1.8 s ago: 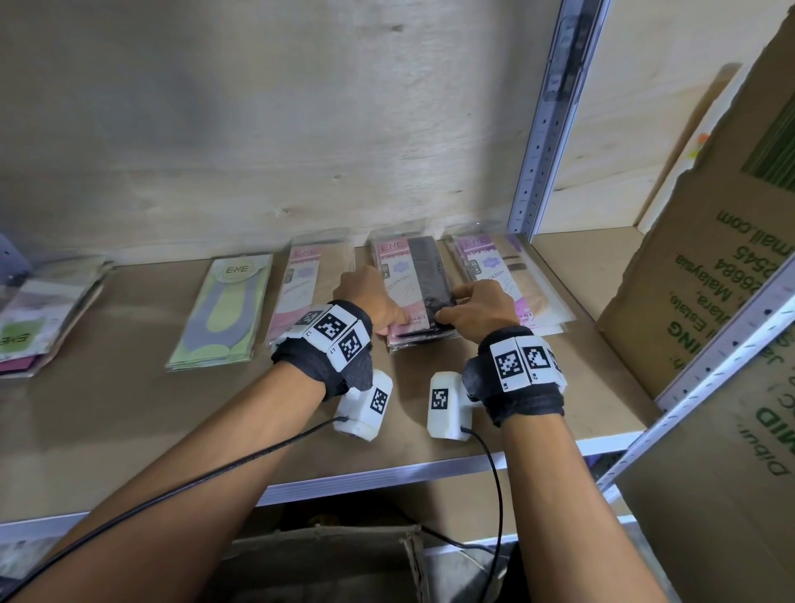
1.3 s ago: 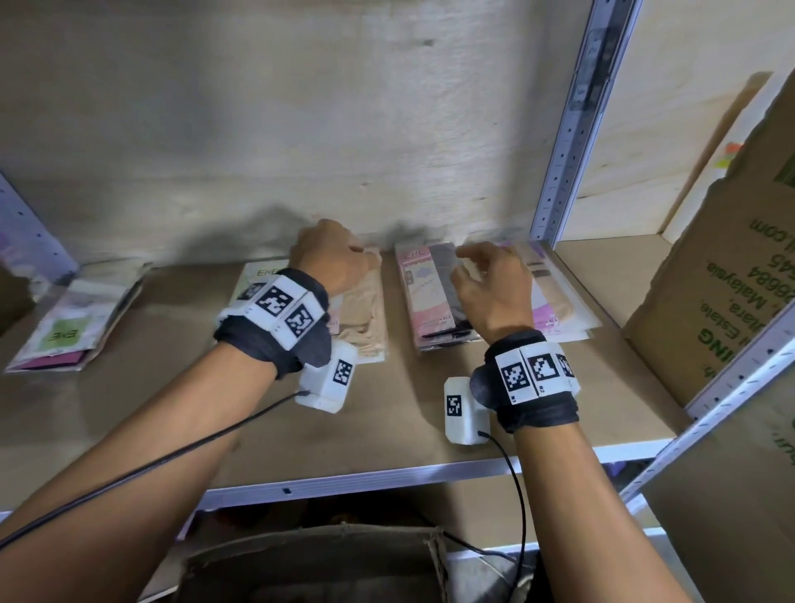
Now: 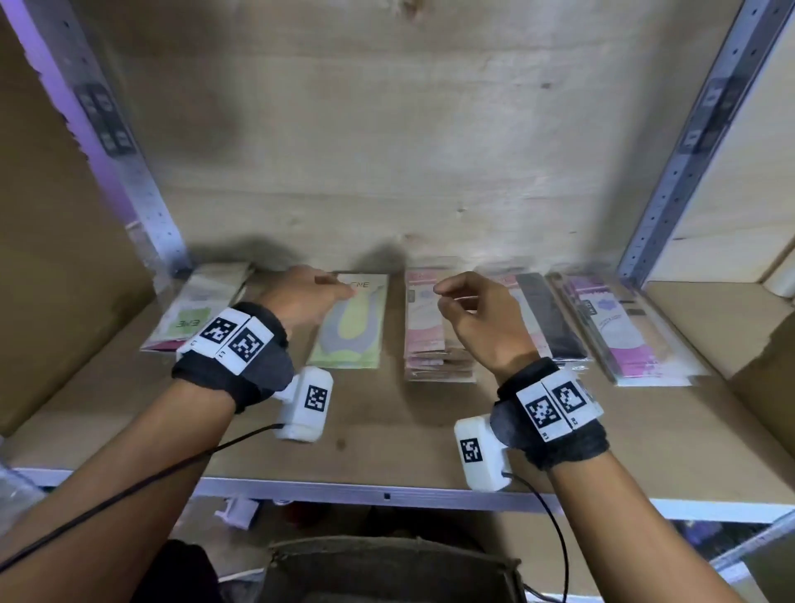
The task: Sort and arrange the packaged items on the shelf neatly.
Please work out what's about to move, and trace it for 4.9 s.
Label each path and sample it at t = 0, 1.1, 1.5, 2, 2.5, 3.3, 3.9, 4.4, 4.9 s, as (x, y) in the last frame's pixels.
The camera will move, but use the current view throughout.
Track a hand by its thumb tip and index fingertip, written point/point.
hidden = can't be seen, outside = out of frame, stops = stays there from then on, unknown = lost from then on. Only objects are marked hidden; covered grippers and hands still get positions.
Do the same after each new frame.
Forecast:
green packet with beige foot sock: (201, 305) (204, 300) (231, 254) (359, 314) (394, 335) (381, 287) (338, 293) (343, 301) (342, 314)
left hand: (357, 288)/(343, 296) (140, 333)/(171, 314) (208, 230)/(178, 254) (328, 249)/(319, 275) (338, 265)/(341, 281) (334, 274)/(347, 284) (316, 323)/(311, 314) (324, 334)/(318, 325) (324, 338)/(321, 331)
right hand: (441, 300)/(434, 291) (233, 312)/(231, 298) (283, 213)/(290, 242) (390, 299)/(393, 305) (429, 350)/(421, 326) (424, 294)/(423, 297) (358, 322)/(380, 313) (362, 334)/(391, 305) (355, 344)/(381, 314)

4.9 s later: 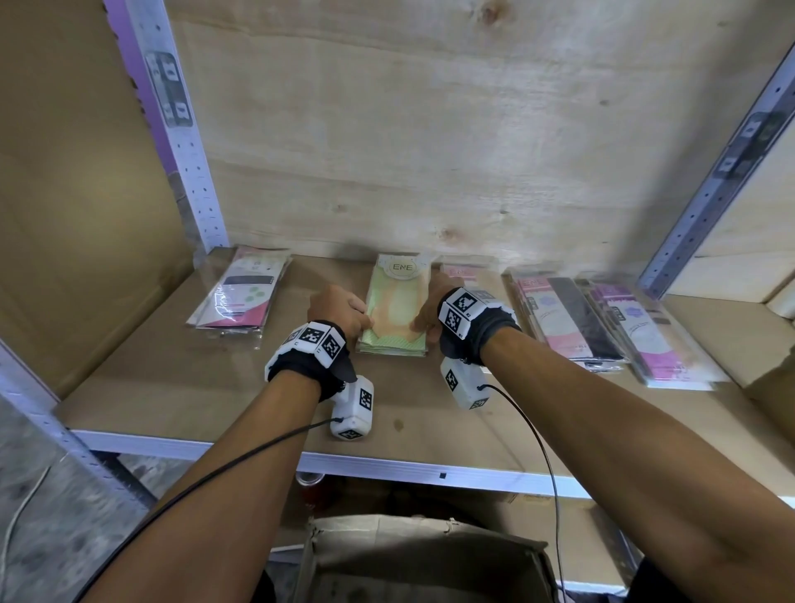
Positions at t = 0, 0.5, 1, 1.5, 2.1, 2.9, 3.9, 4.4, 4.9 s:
pink and black stocking packet: (242, 288) (242, 288) (242, 288) (232, 288) (306, 259) (476, 315) (473, 332) (467, 331) (521, 291)
left hand: (374, 324)/(370, 318) (375, 326)/(366, 320) (263, 277)/(257, 271) (232, 301)/(223, 292) (274, 277)/(267, 265) (432, 278)/(425, 281) (391, 265)/(405, 287) (400, 243)/(423, 280) (463, 260)/(477, 287)
right hand: (403, 331)/(427, 305) (407, 333)/(426, 304) (355, 287)/(361, 291) (264, 311)/(268, 301) (339, 235)/(329, 241) (491, 339)/(484, 317) (530, 330)/(515, 325) (523, 333)/(511, 328) (566, 321)/(554, 307)

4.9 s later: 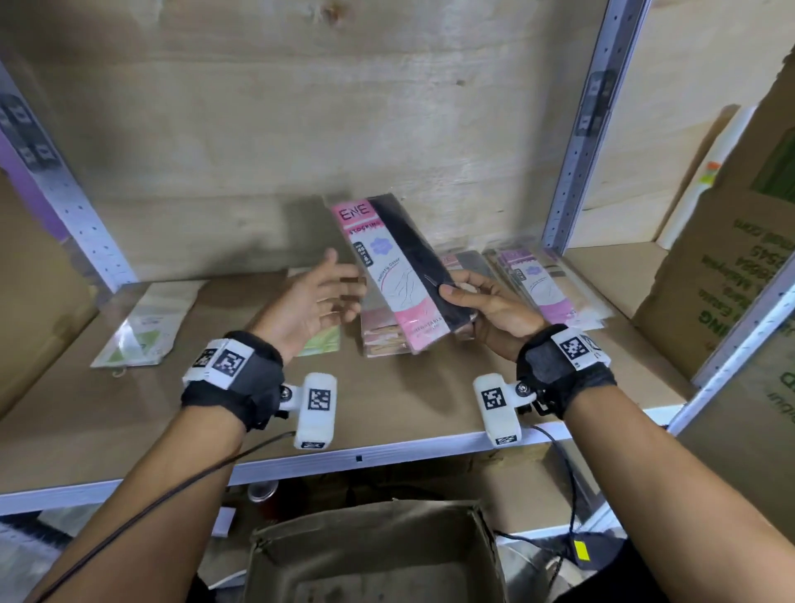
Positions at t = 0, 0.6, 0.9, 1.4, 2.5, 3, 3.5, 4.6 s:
pink and black stocking packet: (400, 271) (465, 253) (471, 274) (473, 288) (467, 284) stops
green packet with pink foot sock: (149, 323) (149, 323) (149, 323) (149, 323) (149, 323) (149, 321) (169, 328) (293, 324)
left hand: (338, 251)/(362, 274) (467, 281)/(455, 273) (472, 289)/(447, 279) (476, 300)/(445, 289) (219, 285)/(215, 289) (142, 341)/(127, 333) (111, 355)/(128, 331) (235, 276)/(235, 278)
right hand: (443, 291)/(435, 279) (498, 280)/(495, 268) (496, 288)/(507, 276) (499, 300)/(507, 293) (331, 325)/(325, 322) (184, 336)/(181, 329) (199, 328)/(197, 319) (322, 324)/(320, 326)

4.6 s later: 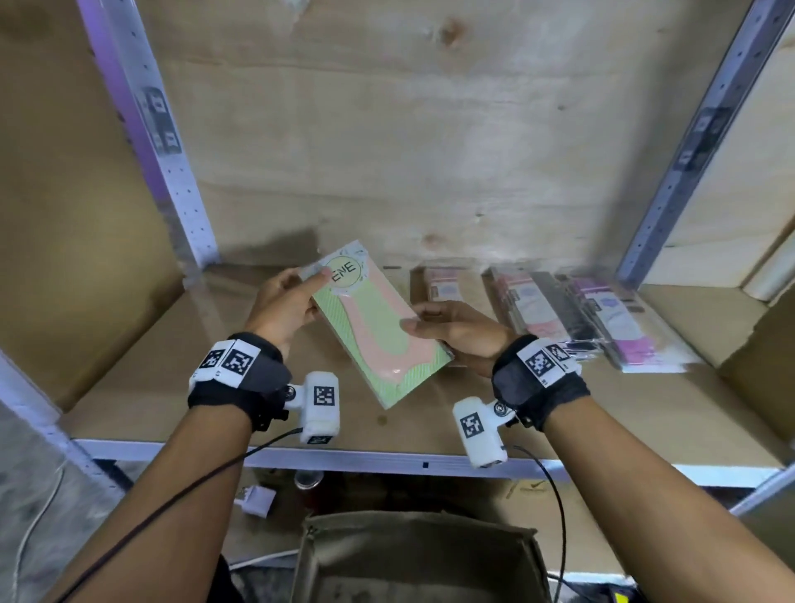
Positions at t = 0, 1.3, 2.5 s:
green packet with pink foot sock: (375, 323) (388, 277) (384, 310)
left hand: (330, 271)/(327, 273) (357, 301)/(354, 291) (351, 326)/(350, 319)
right hand: (406, 328)/(400, 329) (409, 300)/(415, 292) (396, 327)/(410, 310)

